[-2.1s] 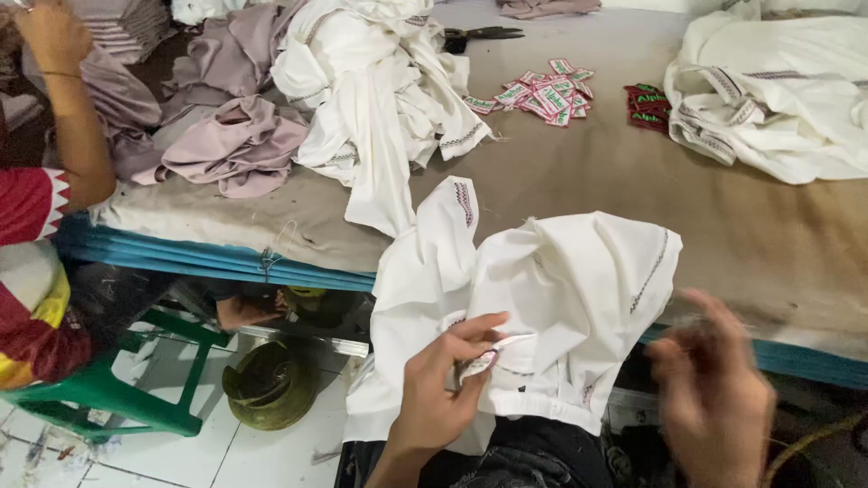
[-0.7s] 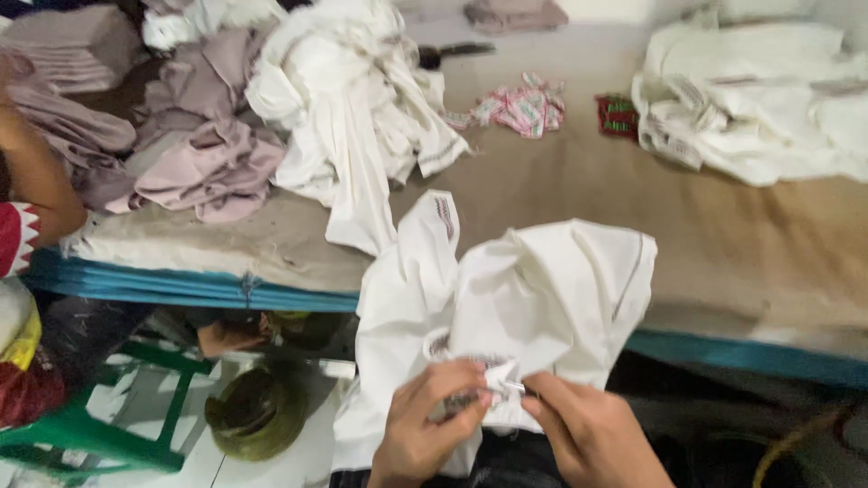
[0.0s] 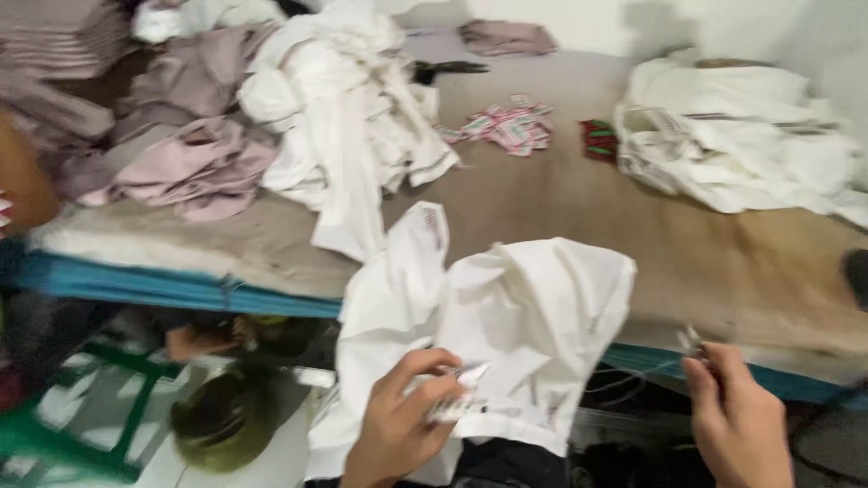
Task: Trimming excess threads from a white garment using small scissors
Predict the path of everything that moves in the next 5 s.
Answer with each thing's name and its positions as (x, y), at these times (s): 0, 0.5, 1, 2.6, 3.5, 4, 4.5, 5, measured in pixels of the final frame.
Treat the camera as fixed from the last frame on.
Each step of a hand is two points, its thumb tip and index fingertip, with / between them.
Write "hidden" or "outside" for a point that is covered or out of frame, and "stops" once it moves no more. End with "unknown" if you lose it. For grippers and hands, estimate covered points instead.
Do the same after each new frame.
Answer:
white shirt with embroidered trim: (464, 339) (496, 339) (504, 332) (485, 323) (463, 351) (469, 340) (469, 333) (486, 330)
small thread snips: (696, 348) (623, 391) (632, 393) hidden (645, 391) (555, 393) (562, 362) (578, 368)
left hand: (455, 398)/(459, 388) (568, 414)/(570, 365) (553, 391)/(553, 399) (466, 386)/(489, 341) outside (458, 371)/(444, 372) (458, 378)/(458, 386) (487, 374)/(487, 358)
right hand: (693, 367)/(695, 358) (605, 414)/(614, 374) (609, 422)/(617, 353) (758, 381)/(817, 363) (594, 378)/(594, 381) (526, 398)/(522, 357) (524, 361)/(514, 367) (541, 361)/(532, 378)

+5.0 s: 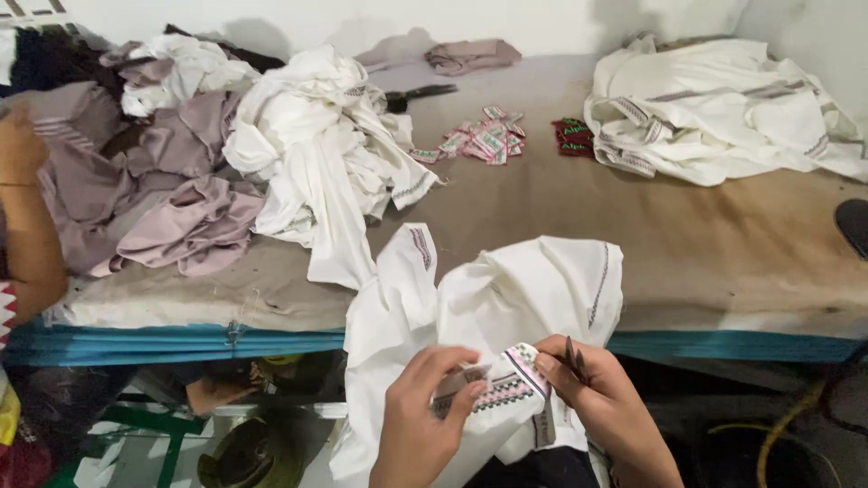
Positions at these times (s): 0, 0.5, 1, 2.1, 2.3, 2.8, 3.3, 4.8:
small thread snips: (574, 361) (588, 391) (611, 371) (606, 358) (604, 361) (586, 368) (587, 367) (513, 382)
left hand: (481, 379)/(480, 363) (531, 387)/(526, 374) (492, 371)/(487, 351) (455, 372)/(459, 369) (439, 366)/(447, 369) (504, 383)/(497, 406) (518, 415)/(511, 397) (487, 382)/(485, 382)
right hand: (537, 359)/(531, 377) (546, 371)/(539, 381) (577, 346)/(573, 346) (575, 339)/(571, 343) (572, 340)/(568, 341) (555, 346)/(549, 349) (556, 344)/(551, 350) (513, 394)/(517, 372)

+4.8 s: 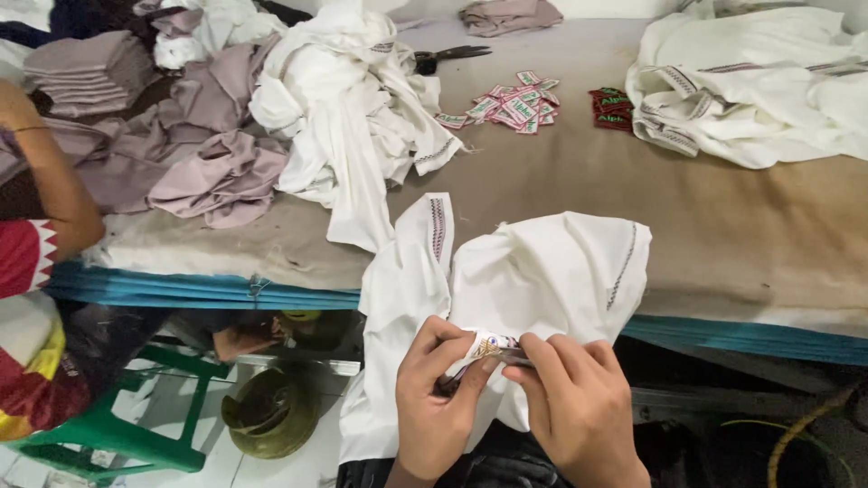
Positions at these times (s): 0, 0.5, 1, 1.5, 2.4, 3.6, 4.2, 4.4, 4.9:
white shirt with embroidered trim: (488, 314) (486, 314) (480, 302) (470, 300) (482, 298) (476, 308) (493, 315) (494, 301) (489, 305)
small thread snips: (517, 357) (515, 359) (521, 353) (521, 359) (529, 356) (571, 363) (603, 334) (584, 332) (564, 362)
left hand: (490, 354)/(488, 354) (484, 351)/(487, 346) (493, 354)/(502, 345) (483, 350)/(495, 337) (488, 354)/(502, 342) (518, 377)/(524, 357) (511, 378)/(511, 377) (515, 382)/(507, 386) (506, 354)/(508, 351)
right hand: (515, 368)/(522, 347) (514, 368)/(521, 351) (525, 370)/(529, 357) (519, 372)/(530, 354) (534, 370)/(532, 362) (534, 354)/(531, 321) (544, 336)/(553, 312) (530, 338)/(533, 308) (542, 380)/(568, 352)

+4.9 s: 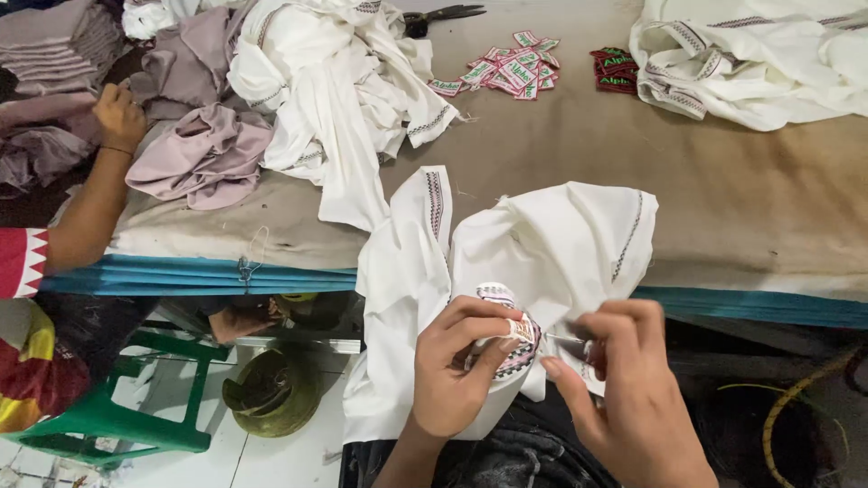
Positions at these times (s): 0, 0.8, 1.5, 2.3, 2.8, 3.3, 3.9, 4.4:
white shirt with embroidered trim: (495, 285) (491, 282) (492, 284) (476, 291) (460, 285) stops
small thread snips: (575, 342) (533, 345) (588, 327) (625, 328) (617, 311) (615, 314) (615, 322) (613, 321)
left hand: (514, 337)/(516, 333) (507, 343)/(513, 341) (527, 351)/(533, 353) (462, 356)/(444, 360) (483, 377)/(489, 354) (468, 338)/(458, 340) (452, 317)/(453, 324) (424, 328)/(430, 356)
right hand: (551, 361)/(579, 331) (529, 350)/(543, 355) (553, 324)/(561, 298) (569, 318)/(583, 320) (574, 298)/(586, 299) (573, 295)/(580, 299) (571, 303)/(578, 311) (569, 312)/(572, 318)

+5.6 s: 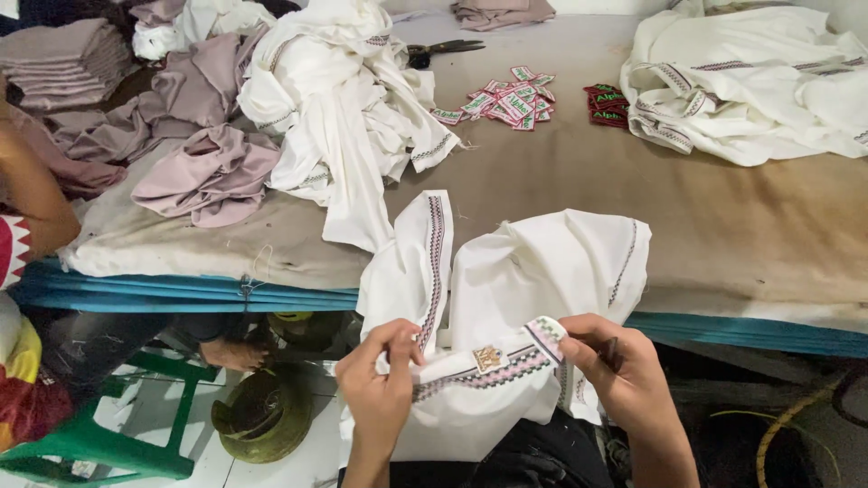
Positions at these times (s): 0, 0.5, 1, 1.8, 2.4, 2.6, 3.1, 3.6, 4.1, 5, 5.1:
white shirt with embroidered trim: (488, 319) (490, 310) (504, 306) (450, 306) (486, 296) (491, 295) (493, 293) (494, 289) (497, 285) stops
small thread snips: (610, 352) (593, 369) (551, 381) (541, 331) (563, 320) (565, 307) (513, 312) (519, 298) (532, 209) (531, 187) (530, 182)
left hand: (406, 330)/(416, 332) (529, 366)/(523, 351) (465, 350)/(469, 322) (179, 340)/(150, 320) (433, 371)/(453, 350) (459, 373)/(463, 355) (499, 220)/(499, 217) (495, 202)/(499, 206) (502, 199)/(502, 201) (514, 210)/(507, 222) (513, 204)/(512, 211)
right hand: (563, 343)/(552, 336) (545, 356)/(541, 356) (508, 394)/(510, 370) (530, 337)/(527, 312) (565, 327)/(555, 303) (555, 302)/(551, 281) (519, 322)/(514, 292) (506, 305)/(516, 292) (521, 216)/(518, 218) (517, 198)/(516, 204) (515, 194)/(517, 197)

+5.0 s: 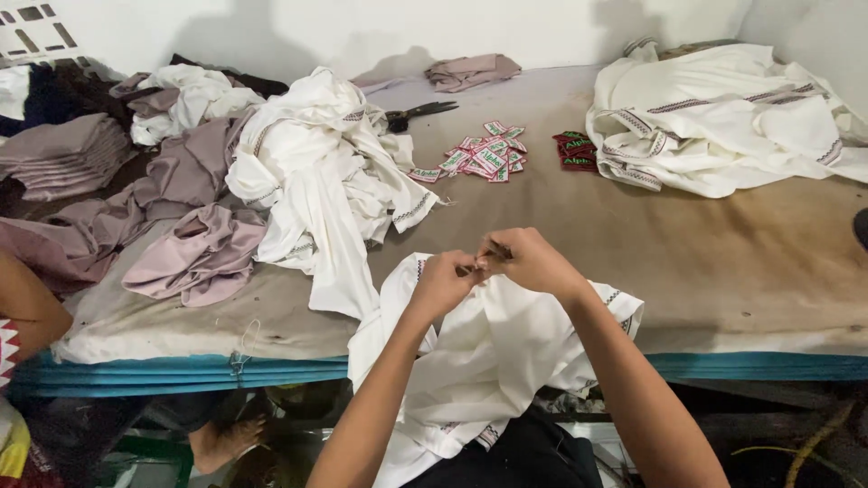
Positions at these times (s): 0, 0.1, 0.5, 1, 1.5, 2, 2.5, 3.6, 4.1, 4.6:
white shirt with embroidered trim: (481, 350) (480, 349) (481, 354) (480, 345) (480, 348) (469, 361) (472, 358) (446, 391) (449, 388) (451, 384)
small thread snips: (498, 249) (496, 246) (496, 256) (481, 259) (466, 275) (539, 323) (540, 393) (588, 389) (582, 398) (533, 385)
left hand: (486, 271)/(481, 283) (484, 266)/(485, 272) (467, 251)/(470, 253) (460, 252)/(465, 254) (460, 252)/(463, 252) (234, 324)/(175, 303) (426, 449)/(440, 424) (442, 423)/(456, 416) (433, 428)/(458, 412) (448, 434)/(441, 413)
right hand: (487, 261)/(486, 267) (483, 258)/(485, 261) (497, 261)/(516, 269) (483, 263)/(493, 269) (473, 279)/(477, 273) (526, 340)/(546, 329) (527, 410)/(548, 408) (551, 373)/(555, 398) (543, 382)/(552, 412) (512, 389)/(527, 371)

